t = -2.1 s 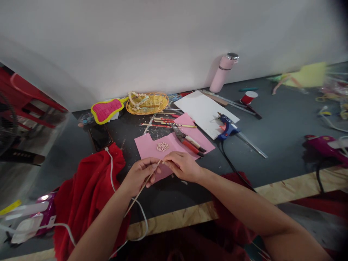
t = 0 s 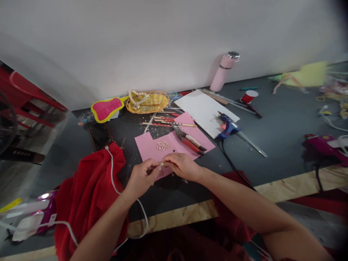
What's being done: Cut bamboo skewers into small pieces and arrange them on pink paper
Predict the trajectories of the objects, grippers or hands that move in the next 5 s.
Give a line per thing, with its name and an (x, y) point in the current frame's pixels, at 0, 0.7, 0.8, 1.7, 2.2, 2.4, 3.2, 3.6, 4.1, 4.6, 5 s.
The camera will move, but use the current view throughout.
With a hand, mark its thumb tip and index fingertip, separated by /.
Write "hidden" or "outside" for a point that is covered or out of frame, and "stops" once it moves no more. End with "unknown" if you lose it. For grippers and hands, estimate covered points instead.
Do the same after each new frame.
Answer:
bamboo skewer: (142, 179) (143, 178) (143, 178) (143, 179) (143, 179) (143, 178) (143, 179) (143, 179) (140, 178) (130, 178) (129, 179)
small wooden bead: (162, 165) (162, 165) (162, 165) (162, 164) (162, 165) (162, 164) (162, 165) (162, 165) (162, 163) (169, 147) hidden
left hand: (163, 168)/(162, 170) (161, 169)/(161, 171) (161, 169)/(161, 171) (160, 168)/(161, 170) (160, 169)/(161, 170) (160, 169)/(160, 170) (160, 169)/(161, 170) (160, 169)/(160, 171) (155, 165)/(155, 169) (138, 151)/(137, 156) (136, 152)/(137, 154)
right hand: (165, 163)/(162, 164) (164, 164)/(162, 166) (164, 164)/(162, 165) (164, 164)/(162, 165) (165, 163)/(162, 165) (164, 164)/(161, 165) (165, 164)/(160, 165) (165, 164)/(160, 165) (166, 163)/(161, 164) (172, 149)/(169, 150) (173, 147)/(171, 149)

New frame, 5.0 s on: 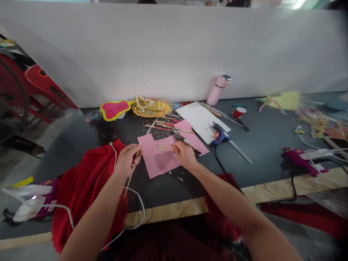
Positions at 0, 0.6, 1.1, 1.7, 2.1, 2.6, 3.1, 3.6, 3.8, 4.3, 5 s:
bamboo skewer: (133, 170) (130, 171) (127, 165) (134, 154) (135, 154) (137, 154) (138, 154) (139, 155) (139, 154) (143, 150) (143, 153)
red-handled shears: (186, 143) (184, 144) (201, 117) (166, 150) (164, 152) (164, 154) (164, 154) (164, 155) (164, 155) (171, 148) (170, 149)
left hand: (141, 147)/(141, 149) (136, 145)/(137, 147) (132, 139)/(132, 141) (146, 144)/(146, 145) (147, 145)/(148, 144) (149, 147)/(150, 147) (149, 148)/(150, 147) (150, 149)/(152, 148) (151, 149)/(152, 148) (150, 146)/(151, 150) (150, 146)/(149, 152)
right hand: (172, 147)/(171, 149) (187, 151)/(188, 148) (198, 135)/(196, 136) (176, 159)/(167, 152) (176, 161)/(166, 154) (177, 163)/(165, 156) (176, 164)/(165, 155) (175, 166)/(165, 148) (175, 165)/(165, 149) (179, 158)/(172, 141) (179, 160)/(170, 142)

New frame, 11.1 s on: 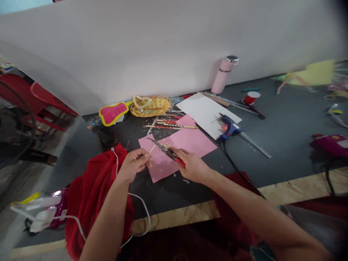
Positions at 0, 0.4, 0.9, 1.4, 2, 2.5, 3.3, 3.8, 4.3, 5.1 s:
bamboo skewer: (142, 159) (141, 157) (143, 155) (139, 155) (131, 163) (134, 191) (134, 188) (133, 188) (132, 189) (147, 163)
red-handled shears: (168, 152) (182, 143) (184, 142) stops
left hand: (150, 154)/(149, 158) (149, 151)/(148, 156) (151, 152)/(150, 155) (145, 149)/(144, 149) (138, 157)/(137, 155) (143, 182)/(144, 178) (145, 182)/(145, 179) (145, 181)/(145, 178) (145, 181)/(145, 178) (156, 163)/(157, 162)
right hand: (180, 163)/(169, 147) (184, 149)/(181, 134) (182, 146)/(184, 135) (222, 134)/(216, 128) (210, 151)/(205, 150) (211, 151)/(204, 149) (210, 151)/(204, 149) (210, 150)/(204, 148) (210, 151)/(204, 148) (182, 148)/(175, 149)

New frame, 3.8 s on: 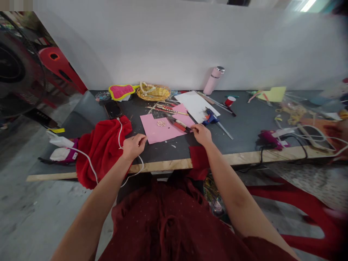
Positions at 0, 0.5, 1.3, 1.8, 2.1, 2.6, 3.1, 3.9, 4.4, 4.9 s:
bamboo skewer: (136, 143) (135, 143) (149, 127) (148, 127) (149, 128) (149, 130) stops
left hand: (145, 139)/(145, 138) (145, 139)/(145, 139) (156, 127)/(156, 128) (155, 127)/(155, 127) (155, 128)/(156, 128) (156, 130)/(157, 131) (153, 130)/(159, 127) (154, 132)/(163, 128) (159, 131)/(159, 132) (160, 131)/(157, 133)
right hand: (194, 129)/(191, 128) (194, 130)/(190, 128) (175, 121)/(170, 121) (174, 129)/(168, 126) (173, 129)/(168, 125) (171, 128)/(167, 126) (169, 128)/(166, 126) (167, 127)/(166, 124) (165, 130)/(162, 128) (164, 130)/(163, 128)

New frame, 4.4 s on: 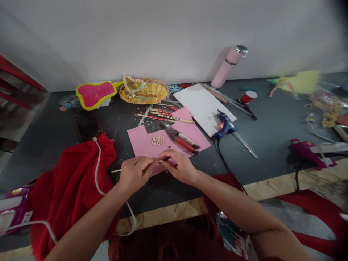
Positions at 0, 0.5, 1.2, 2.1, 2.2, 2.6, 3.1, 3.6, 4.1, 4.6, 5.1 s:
small wooden bead: (161, 161) (161, 161) (161, 161) (161, 162) (161, 162) (161, 161) (161, 162) (161, 162) (161, 163) (165, 154) (165, 152)
left hand: (155, 163)/(155, 163) (156, 162)/(153, 164) (155, 163)/(153, 164) (156, 164)/(155, 164) (156, 164)/(154, 164) (156, 164)/(154, 164) (155, 164)/(154, 164) (155, 165)/(154, 165) (155, 165)/(154, 167) (153, 162)/(151, 163) (149, 160)/(146, 162)
right hand: (163, 162)/(160, 159) (163, 162)/(160, 159) (163, 162)/(161, 159) (161, 165)/(159, 164) (161, 165)/(159, 164) (161, 164)/(159, 164) (161, 165)/(158, 164) (161, 165)/(158, 164) (161, 166)/(159, 165) (166, 155)/(163, 155) (181, 145)/(182, 141)

